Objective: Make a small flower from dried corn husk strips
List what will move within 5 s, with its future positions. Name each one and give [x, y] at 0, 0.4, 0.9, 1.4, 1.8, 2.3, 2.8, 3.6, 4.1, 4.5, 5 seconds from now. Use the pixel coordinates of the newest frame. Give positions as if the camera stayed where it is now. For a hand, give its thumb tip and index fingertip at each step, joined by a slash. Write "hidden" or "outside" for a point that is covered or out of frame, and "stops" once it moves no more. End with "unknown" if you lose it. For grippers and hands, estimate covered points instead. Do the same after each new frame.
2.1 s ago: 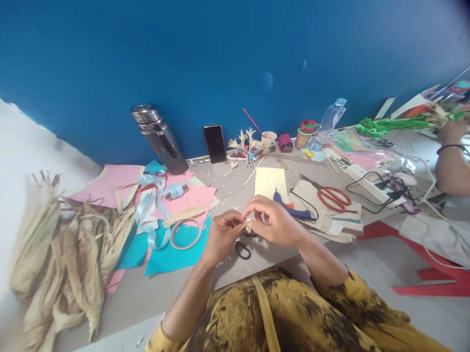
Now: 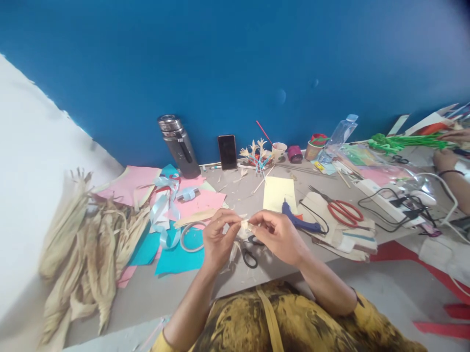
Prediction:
small corn husk flower: [244, 227] [247, 228] [246, 226] [245, 224] [243, 223] [235, 216] [240, 213] [191, 228] [174, 226] [203, 224] [239, 223]
left hand: [240, 223]/[242, 225] [240, 223]/[244, 225] [244, 224]/[245, 228] [247, 225]/[245, 228] [248, 228]/[243, 228] [243, 223]/[241, 220] [250, 221]/[245, 224] [200, 234]/[195, 242] [185, 225]/[179, 234] [208, 229]/[203, 236] [239, 232]/[239, 234]
right hand: [251, 228]/[248, 229] [254, 227]/[250, 229] [248, 227]/[252, 230] [247, 226]/[252, 230] [248, 227]/[249, 232] [256, 215]/[254, 226] [250, 229]/[248, 232] [284, 247]/[285, 256] [294, 239]/[295, 248] [264, 247]/[265, 256] [241, 240]/[243, 245]

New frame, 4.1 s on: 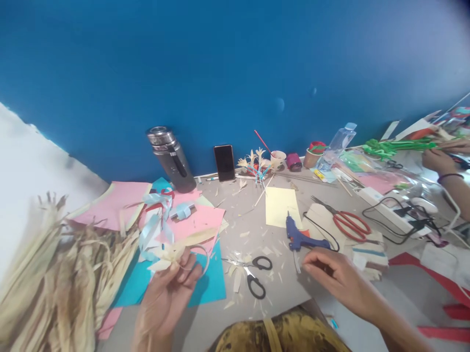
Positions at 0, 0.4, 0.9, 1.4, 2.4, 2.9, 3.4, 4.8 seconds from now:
small corn husk flower: [169, 259] [203, 253] [244, 249] [248, 227] stops
wide corn husk piece: [195, 238] [195, 238] [195, 238] [195, 238] [174, 217] [155, 224] stops
left hand: [182, 260]/[175, 270] [210, 260]/[203, 268] [246, 263]/[245, 262] [173, 279]/[177, 276] [167, 239]/[166, 242] [150, 244]/[155, 232] [162, 248]/[169, 249] [240, 266]/[240, 279]
right hand: [306, 264]/[307, 273] [273, 275]/[275, 285] [247, 269]/[249, 272] [252, 248]/[256, 248] [261, 256]/[260, 259] [253, 266]/[251, 270] [255, 268]/[254, 273] [239, 276]/[251, 284]

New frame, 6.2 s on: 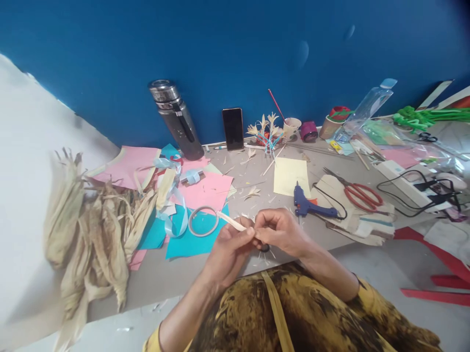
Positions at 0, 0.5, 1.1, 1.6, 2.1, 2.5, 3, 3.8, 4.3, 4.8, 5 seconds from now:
black-handled scissors: [262, 245] [262, 245] [262, 245] [262, 245] [262, 245] [262, 245] [262, 245] [262, 245] [262, 245] [256, 230] [266, 219]
narrow corn husk strip: [235, 224] [237, 233] [241, 213] [249, 206] [246, 213] [228, 210] [225, 207] [255, 218] [246, 197] [221, 219] [217, 220]
left hand: [255, 231]/[250, 236] [249, 229]/[247, 241] [246, 222]/[252, 221] [259, 219]/[257, 224] [261, 219]/[257, 226] [244, 220]/[239, 227] [232, 223]/[228, 228] [253, 236]/[245, 240] [241, 219]/[235, 221] [225, 233]/[220, 231] [226, 233]/[221, 235]
right hand: [252, 236]/[259, 239] [252, 238]/[260, 242] [258, 219]/[260, 228] [259, 224]/[263, 230] [260, 229]/[261, 235] [258, 238]/[259, 237] [266, 246]/[270, 247] [247, 232]/[253, 238] [253, 221]/[261, 218] [268, 226]/[270, 226] [275, 217]/[277, 221]

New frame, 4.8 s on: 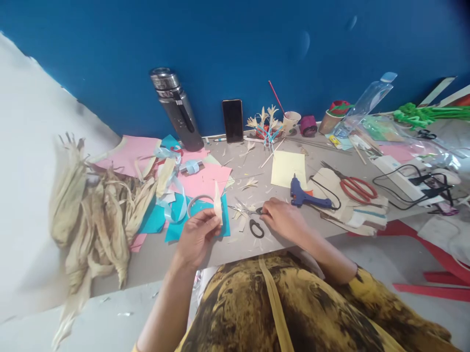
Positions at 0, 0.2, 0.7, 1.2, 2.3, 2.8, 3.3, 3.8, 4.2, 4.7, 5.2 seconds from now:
black-handled scissors: [252, 218] [262, 208] [254, 208] [264, 213] [256, 222] [254, 222] [254, 223] [262, 212] [273, 196] [267, 205] [251, 220]
narrow corn husk strip: [218, 204] [214, 205] [222, 192] [233, 192] [230, 192] [226, 191] [225, 193] [227, 192] [245, 206] [251, 229] [240, 202]
left hand: [221, 217]/[217, 216] [223, 217]/[217, 220] [231, 206]/[231, 210] [236, 203]/[233, 200] [240, 198]/[235, 202] [239, 200]/[231, 207] [237, 200]/[231, 206] [233, 197]/[232, 202] [250, 223]/[246, 229] [255, 223]/[251, 229] [240, 195]/[237, 207]
right hand: [264, 215]/[266, 215] [271, 206]/[273, 210] [267, 208]/[256, 216] [268, 227]/[256, 233] [250, 235]/[255, 239] [246, 241]/[256, 240] [245, 240]/[256, 243] [259, 223]/[255, 227] [256, 209]/[258, 205] [259, 227]/[261, 219] [249, 233]/[250, 239]

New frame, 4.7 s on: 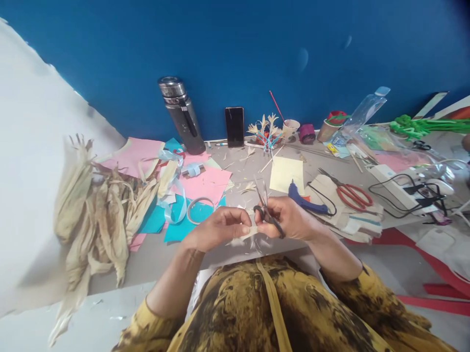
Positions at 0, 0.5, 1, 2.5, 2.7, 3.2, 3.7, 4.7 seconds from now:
black-handled scissors: [264, 209] [249, 224] [245, 227] [271, 201] [266, 208] [256, 224] [255, 228] [254, 230]
narrow corn husk strip: [249, 232] [238, 205] [233, 207] [238, 203] [236, 205] [232, 197] [239, 196] [238, 196]
left hand: [252, 226]/[249, 232] [239, 199]/[236, 210] [234, 204]/[231, 216] [245, 215]/[243, 217] [248, 211]/[246, 209] [239, 208]/[234, 210] [243, 211]/[239, 212] [239, 207]/[234, 215]
right hand: [257, 230]/[258, 223] [247, 236]/[248, 242] [239, 239]/[249, 251] [253, 205]/[256, 202] [248, 210]/[252, 207] [255, 233]/[256, 242] [254, 239]/[258, 250] [248, 243]/[260, 251]

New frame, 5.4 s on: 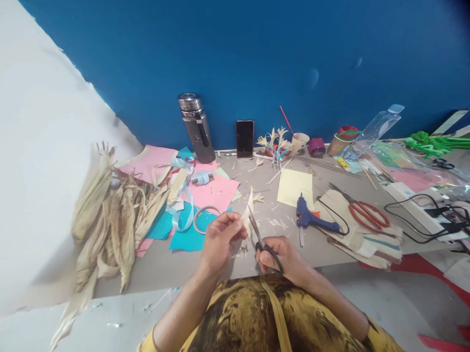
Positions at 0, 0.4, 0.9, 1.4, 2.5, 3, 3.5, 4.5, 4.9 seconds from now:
black-handled scissors: [261, 243] [264, 252] [267, 250] [268, 263] [273, 253] [271, 254] [268, 251] [270, 253] [271, 254]
narrow corn husk strip: [248, 211] [245, 215] [246, 220] [247, 219] [252, 225] [248, 222] stops
left hand: [245, 220]/[241, 223] [235, 217]/[231, 212] [238, 220]/[232, 211] [236, 217]/[230, 206] [244, 222]/[240, 210] [245, 222]/[241, 210] [245, 223]/[240, 228] stops
right hand: [257, 259]/[265, 269] [267, 272]/[272, 278] [270, 264]/[276, 276] [271, 285]/[274, 286] [275, 270]/[281, 276] [269, 271]/[279, 275] [264, 272]/[274, 271] [266, 273]/[277, 273] [268, 270]/[282, 280]

